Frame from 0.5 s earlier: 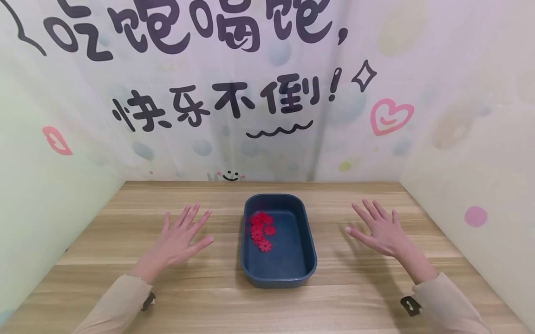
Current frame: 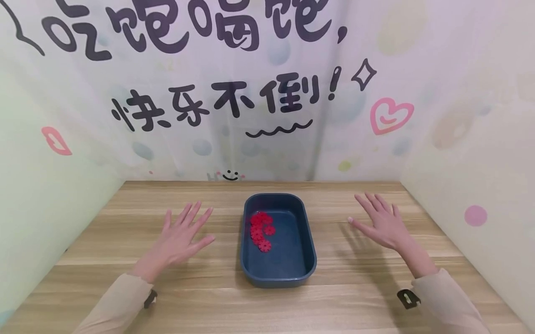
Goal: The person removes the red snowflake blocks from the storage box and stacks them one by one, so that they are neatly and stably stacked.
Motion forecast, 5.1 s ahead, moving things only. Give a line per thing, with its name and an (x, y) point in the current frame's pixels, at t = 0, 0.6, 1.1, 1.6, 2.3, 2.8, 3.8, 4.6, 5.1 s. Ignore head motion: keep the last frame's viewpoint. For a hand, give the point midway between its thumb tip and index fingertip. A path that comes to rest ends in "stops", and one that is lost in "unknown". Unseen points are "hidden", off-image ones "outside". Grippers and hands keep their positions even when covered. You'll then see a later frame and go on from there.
right hand: (352, 207) (333, 177) (305, 172) (278, 175) (262, 201) (265, 212) (261, 217) stops

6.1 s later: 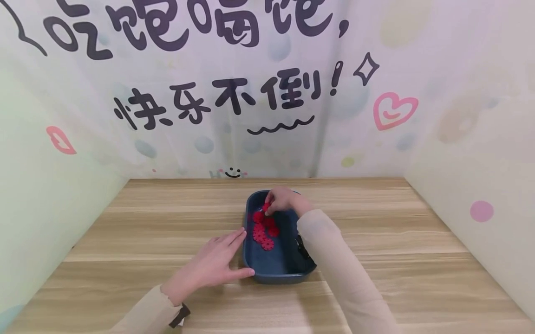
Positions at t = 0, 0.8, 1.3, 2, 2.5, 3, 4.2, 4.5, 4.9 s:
red snowflake block: (267, 207) (280, 198) (292, 203) (316, 207) (329, 221) (334, 230) stops
right hand: (265, 208) (278, 201) (290, 205) (314, 209) (327, 224) (332, 232) (327, 215) (319, 201) (306, 186)

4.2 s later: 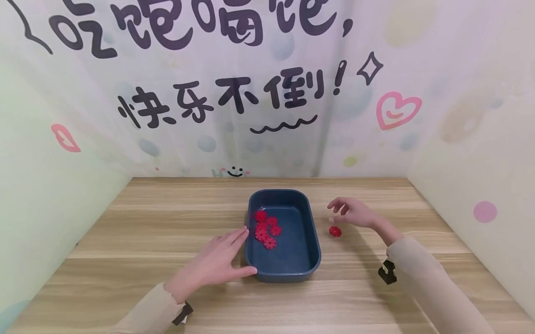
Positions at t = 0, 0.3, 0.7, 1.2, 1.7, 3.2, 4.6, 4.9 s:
right hand: (329, 214) (322, 200) (309, 185) (284, 182) (272, 192) (261, 213) stops

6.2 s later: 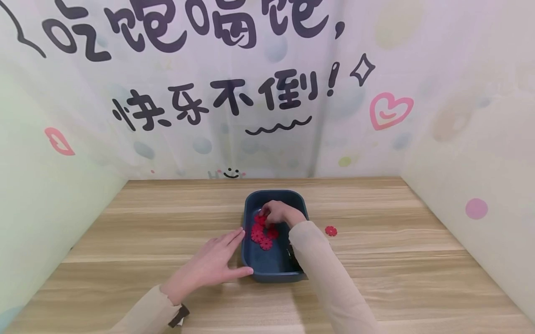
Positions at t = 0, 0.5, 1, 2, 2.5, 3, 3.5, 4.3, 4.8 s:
red snowflake block: (262, 218) (263, 212) (265, 199) (296, 192) (310, 201) (327, 214) (333, 226) stops
right hand: (261, 220) (261, 214) (264, 201) (294, 194) (309, 204) (325, 217) (332, 230) stops

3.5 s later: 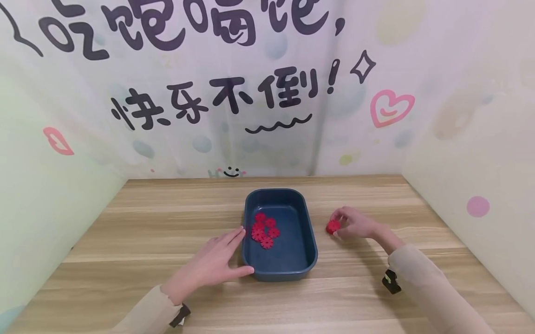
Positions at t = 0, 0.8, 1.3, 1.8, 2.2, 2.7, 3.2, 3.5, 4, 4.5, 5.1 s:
right hand: (333, 228) (330, 230) (331, 231) (331, 231) (331, 231) (331, 230) (331, 231) (330, 230) (328, 213) (311, 194) (272, 199)

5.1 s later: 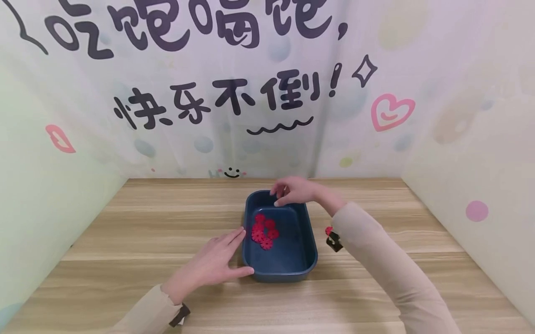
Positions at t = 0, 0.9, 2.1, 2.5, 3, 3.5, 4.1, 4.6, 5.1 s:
red snowflake block: (261, 237) (261, 237) (258, 236) (258, 235) (259, 236) (259, 232) (264, 215) (275, 214) (287, 213)
right hand: (273, 200) (257, 234) (255, 237) (256, 236) (256, 238) (256, 234) (262, 217) (272, 217) (284, 217)

